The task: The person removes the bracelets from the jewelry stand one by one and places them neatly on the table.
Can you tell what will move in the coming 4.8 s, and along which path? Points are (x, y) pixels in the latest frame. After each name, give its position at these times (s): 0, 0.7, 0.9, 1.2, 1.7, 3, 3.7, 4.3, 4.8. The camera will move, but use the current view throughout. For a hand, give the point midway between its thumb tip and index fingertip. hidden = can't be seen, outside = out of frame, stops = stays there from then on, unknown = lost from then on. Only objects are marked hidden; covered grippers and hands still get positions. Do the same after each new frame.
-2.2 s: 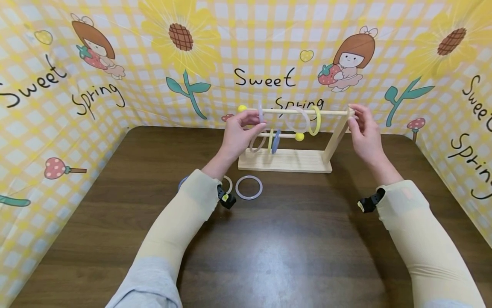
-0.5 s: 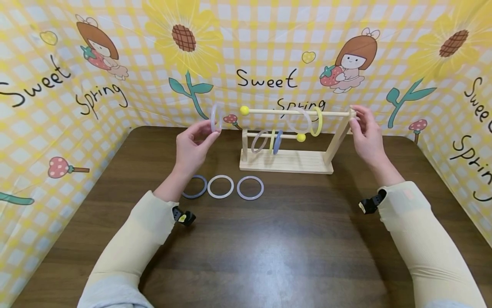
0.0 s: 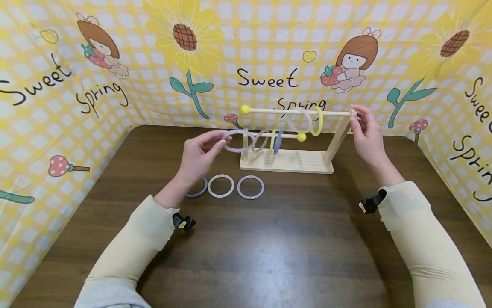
lavender bracelet: (238, 141) (276, 169) (281, 172) (285, 177) (282, 183) (280, 188) stops
left hand: (220, 138) (265, 157) (271, 160) (277, 164) (275, 170) (273, 176) (287, 152) (297, 132) (301, 130)

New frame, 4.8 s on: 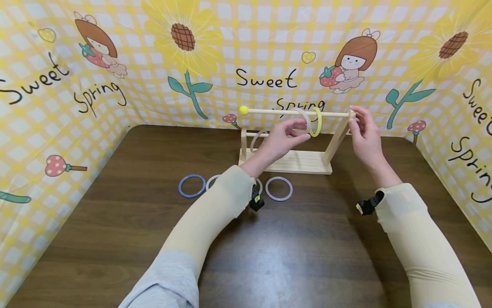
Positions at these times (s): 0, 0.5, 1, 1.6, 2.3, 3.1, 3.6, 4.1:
pale pink bracelet: (301, 120) (297, 121) (284, 119) (259, 114) (232, 108) (223, 109) (260, 128) (289, 151)
left hand: (300, 130) (291, 132) (278, 128) (254, 123) (227, 117) (212, 117) (239, 132) (269, 145)

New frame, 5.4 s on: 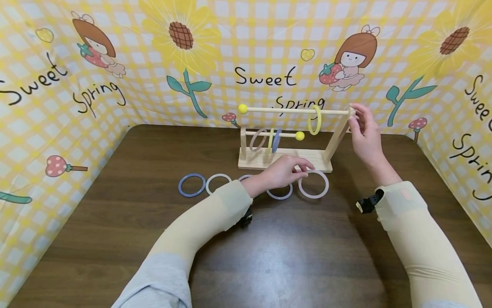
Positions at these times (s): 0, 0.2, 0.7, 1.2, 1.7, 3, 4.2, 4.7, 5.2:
yellow bracelet: (314, 120) (314, 120) (314, 120) (314, 120) (314, 120) (315, 120) (307, 123) (297, 122) (283, 121)
left hand: (301, 171) (302, 174) (300, 174) (298, 177) (297, 177) (306, 130) (297, 128) (288, 129) (273, 129)

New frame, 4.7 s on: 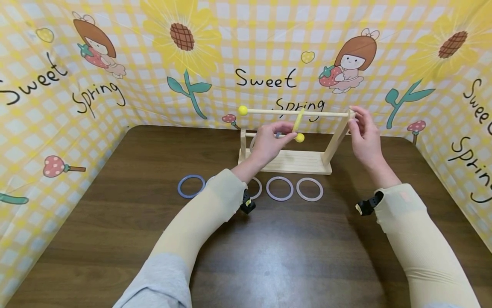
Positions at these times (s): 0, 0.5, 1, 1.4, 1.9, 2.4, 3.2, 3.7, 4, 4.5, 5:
yellow bracelet: (298, 123) (283, 123) (268, 121) (257, 117) (242, 112) (225, 109) (197, 114) (191, 142) (188, 165) (183, 199) (182, 216)
left hand: (288, 131) (273, 131) (257, 129) (247, 126) (232, 122) (215, 118) (186, 124) (172, 138) (170, 158) (173, 187) (176, 204)

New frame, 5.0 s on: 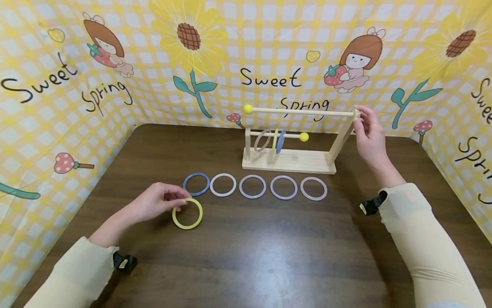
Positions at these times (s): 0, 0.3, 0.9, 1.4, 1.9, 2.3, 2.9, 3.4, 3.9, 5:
left hand: (181, 201) (182, 202) (184, 202) (184, 201) (200, 185) (234, 173) (262, 152) (266, 148) (269, 147) (274, 145)

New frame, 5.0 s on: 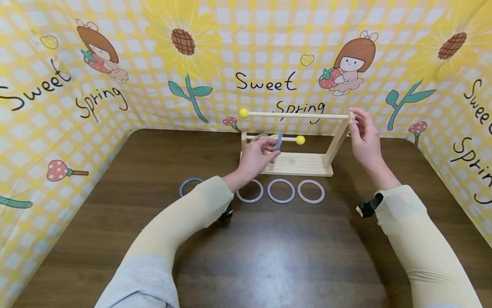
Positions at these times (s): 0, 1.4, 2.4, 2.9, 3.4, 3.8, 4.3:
blue bracelet: (278, 145) (299, 144) (301, 157) (274, 160) (243, 157) (231, 165) (222, 184)
left hand: (270, 148) (289, 147) (287, 161) (258, 162) (225, 159) (211, 163) (207, 178)

